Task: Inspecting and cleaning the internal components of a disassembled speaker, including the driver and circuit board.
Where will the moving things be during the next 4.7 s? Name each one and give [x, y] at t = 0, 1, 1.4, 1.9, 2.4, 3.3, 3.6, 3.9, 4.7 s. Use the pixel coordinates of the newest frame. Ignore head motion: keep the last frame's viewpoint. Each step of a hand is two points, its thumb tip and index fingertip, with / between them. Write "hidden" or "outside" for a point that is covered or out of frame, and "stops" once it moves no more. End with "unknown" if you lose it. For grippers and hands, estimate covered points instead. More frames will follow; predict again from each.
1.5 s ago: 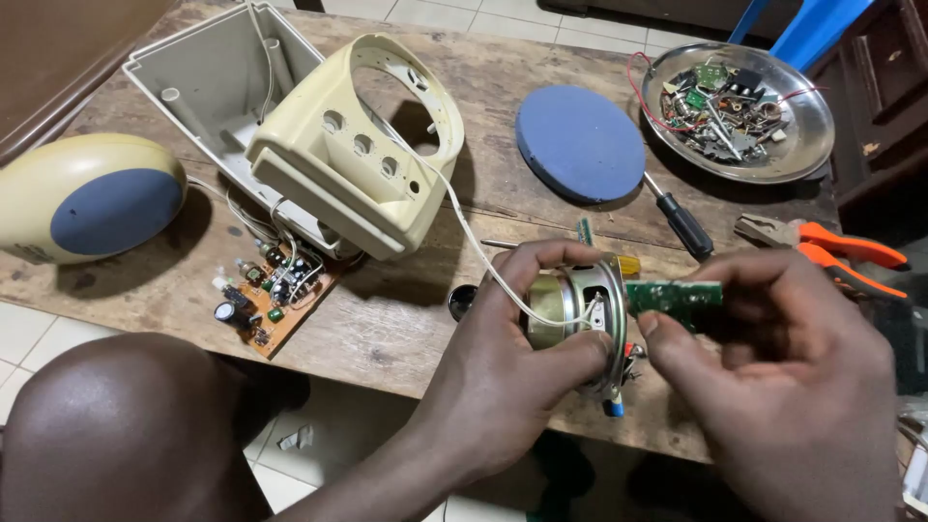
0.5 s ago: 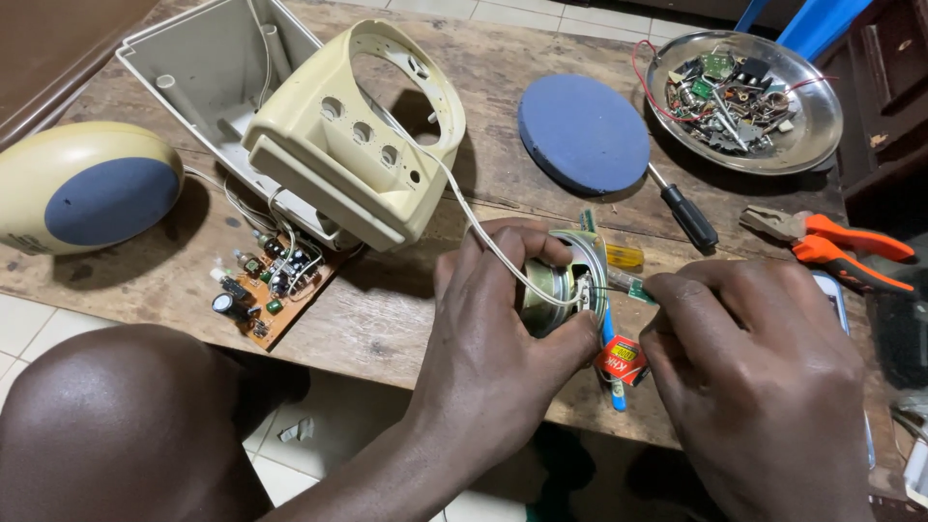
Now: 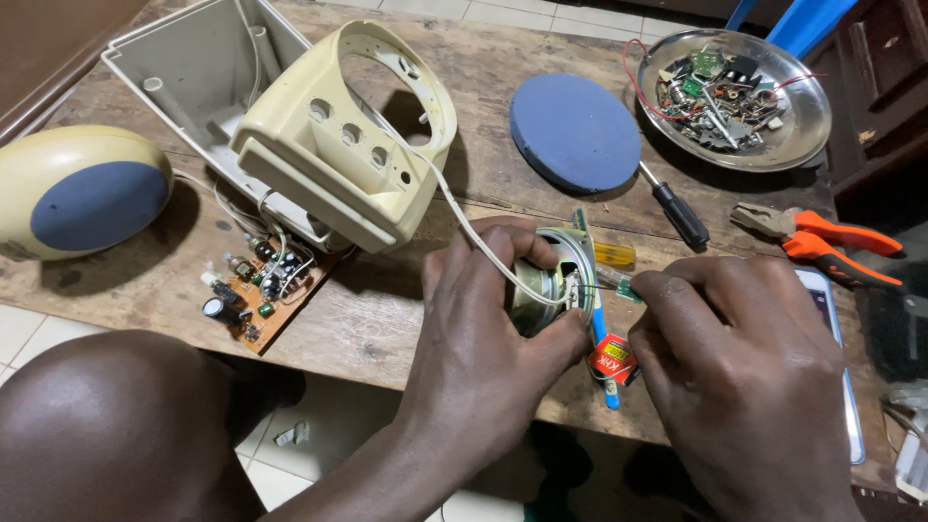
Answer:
round speaker driver with metal frame: [557, 286] [536, 285] [536, 290] [552, 296] [547, 302] [503, 290] [510, 289] [501, 262] [515, 280]
small green circuit board: [628, 290] [633, 237] stops
red 9-volt battery with wires: [613, 357] [641, 334] [735, 259] [793, 232] [764, 223] stops
blue toothbrush: [597, 315] [597, 315] [597, 315] [597, 315] [597, 315] [597, 315] [608, 276] [599, 288] [613, 300]
left hand: [576, 321]/[550, 272] [539, 250]/[516, 252] [515, 253]/[502, 235] [482, 228]/[540, 245] [484, 232]/[518, 255] [418, 216]/[520, 229] [419, 216]/[536, 229] [406, 203]/[502, 210] [410, 179]/[514, 189]
right hand: [651, 310]/[639, 285] [703, 257]/[708, 240] [852, 176]/[851, 177] [889, 140]/[898, 140] [857, 154]/[870, 149] [601, 330]/[593, 311] [613, 329]/[606, 314] [611, 347]/[605, 341] [844, 321]/[850, 287]

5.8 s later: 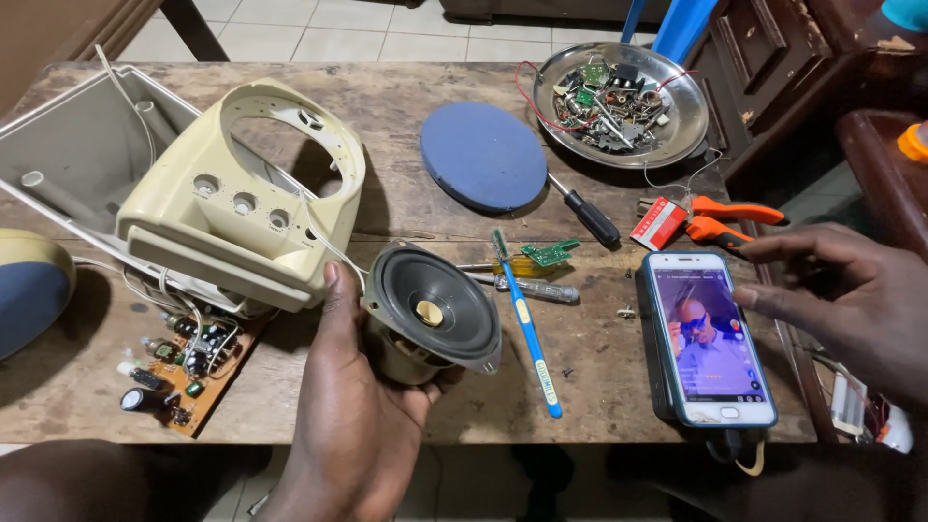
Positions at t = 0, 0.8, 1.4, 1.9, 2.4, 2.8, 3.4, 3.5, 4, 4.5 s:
round speaker driver with metal frame: [428, 315] [434, 320] [436, 324] [440, 325] [440, 327] [440, 328] stops
left hand: [323, 257]/[419, 250] [337, 268]/[423, 262] [352, 272]/[429, 269] [358, 274]/[429, 269] [361, 268]/[432, 263] [361, 264]/[430, 259] [365, 273]/[428, 268] [365, 269]/[429, 264] [369, 270]/[429, 264] [375, 271]/[428, 264]
right hand: [748, 296]/[753, 238] [723, 279]/[739, 208] [737, 275]/[735, 222] [747, 268]/[743, 218] [750, 264]/[745, 217] [747, 256]/[739, 211] [747, 248]/[736, 208] [747, 247]/[734, 207] [752, 244]/[739, 210] [755, 249]/[737, 220]

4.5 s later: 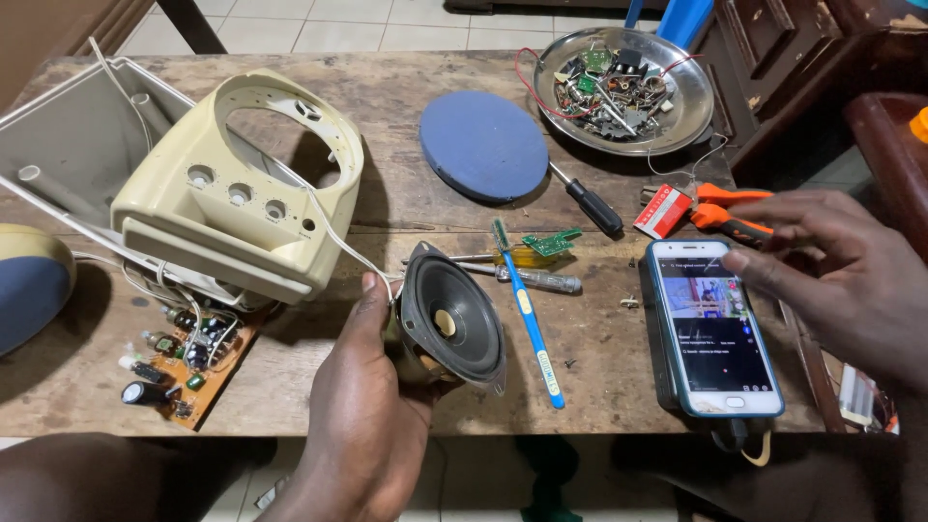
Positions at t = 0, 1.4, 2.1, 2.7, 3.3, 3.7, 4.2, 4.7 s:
round speaker driver with metal frame: [444, 320] [444, 320] [443, 321] [443, 321] [444, 323] [445, 324] [448, 325] [443, 296]
left hand: [373, 256]/[427, 249] [380, 264]/[423, 256] [382, 263]/[421, 255] [387, 275]/[419, 266] [391, 269]/[422, 259] [394, 269]/[421, 259] [400, 279]/[422, 269] [387, 259]/[387, 284]
right hand: [763, 232]/[744, 202] [766, 226]/[739, 208] [776, 227]/[745, 214] [788, 228]/[751, 216] [802, 227]/[755, 220] [815, 235]/[765, 225] [817, 236]/[760, 228] [494, 390]/[507, 301]

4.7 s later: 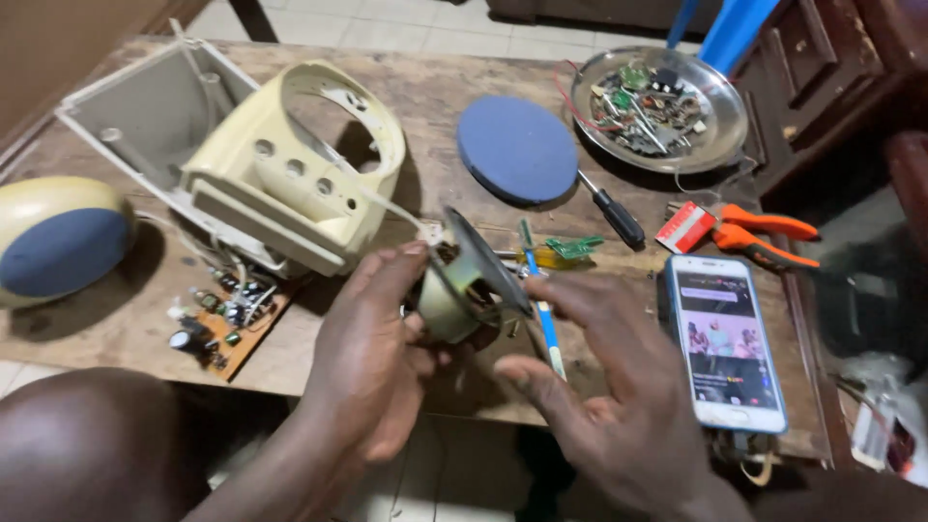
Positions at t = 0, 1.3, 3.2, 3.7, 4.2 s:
round speaker driver with metal frame: [467, 283] [453, 326] [426, 328] [466, 337] [474, 342]
left hand: [420, 243]/[417, 266] [362, 266]/[472, 235] [385, 295]/[414, 288] [455, 332]/[438, 246] [465, 341]/[470, 267]
right hand: [506, 367]/[527, 289] [512, 357]/[484, 362] [597, 352]/[608, 241] [518, 296]/[484, 296] [531, 305]/[496, 309]

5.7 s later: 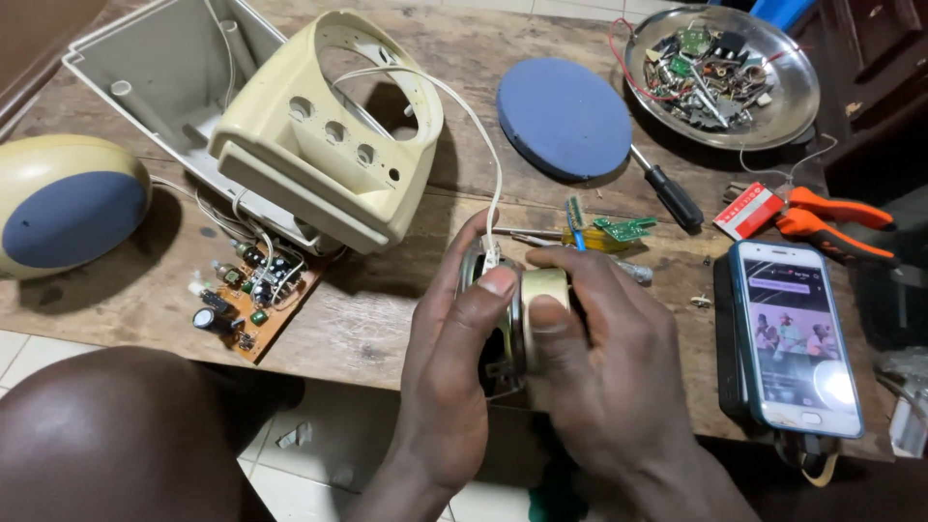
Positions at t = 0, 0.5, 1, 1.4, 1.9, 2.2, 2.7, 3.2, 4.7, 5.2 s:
round speaker driver with metal frame: [516, 316] [470, 313] [480, 325] [482, 312] [477, 304] [463, 288] [461, 288] [473, 294] [458, 298] [487, 308]
clear-handled tester screwdriver: [621, 265] [621, 265] [574, 254] [641, 284] [698, 233] [593, 334] [572, 357] [561, 378] [570, 372] [593, 336]
left hand: [495, 275]/[491, 215] [433, 255]/[432, 226] [460, 258]/[460, 235] [451, 255]/[475, 272] [432, 247]/[493, 268] [401, 240]/[468, 250] [427, 260]/[433, 269] [453, 275]/[436, 265] [436, 270]/[426, 274] [458, 284]/[442, 282]
right hand: [545, 307]/[527, 262] [603, 292]/[607, 278] [616, 289]/[621, 274] [649, 299]/[667, 264] [800, 240]/[736, 260] [676, 337]/[656, 353] [630, 372]/[631, 357] [589, 397]/[544, 312] [570, 388]/[526, 318] [570, 340]/[555, 345]

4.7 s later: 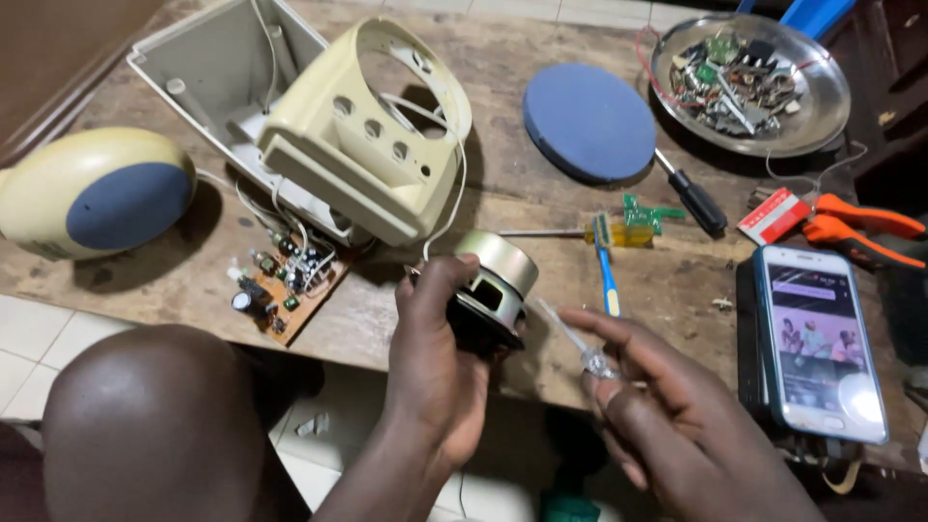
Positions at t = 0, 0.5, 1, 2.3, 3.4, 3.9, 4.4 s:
round speaker driver with metal frame: [487, 290] [515, 301] [543, 341] [505, 304] [411, 247] [447, 254] [428, 248]
clear-handled tester screwdriver: [596, 362] [619, 329] [631, 316] [694, 275] [642, 298] stops
left hand: [468, 262]/[457, 267] [488, 276]/[472, 275] [538, 314]/[518, 245] [423, 256]/[502, 243] [331, 183]/[409, 152] [368, 195]/[466, 182] [346, 184]/[441, 168]
right hand: [594, 381]/[551, 313] [594, 335]/[579, 340] [587, 342]/[591, 301] [676, 285]/[683, 243] unknown

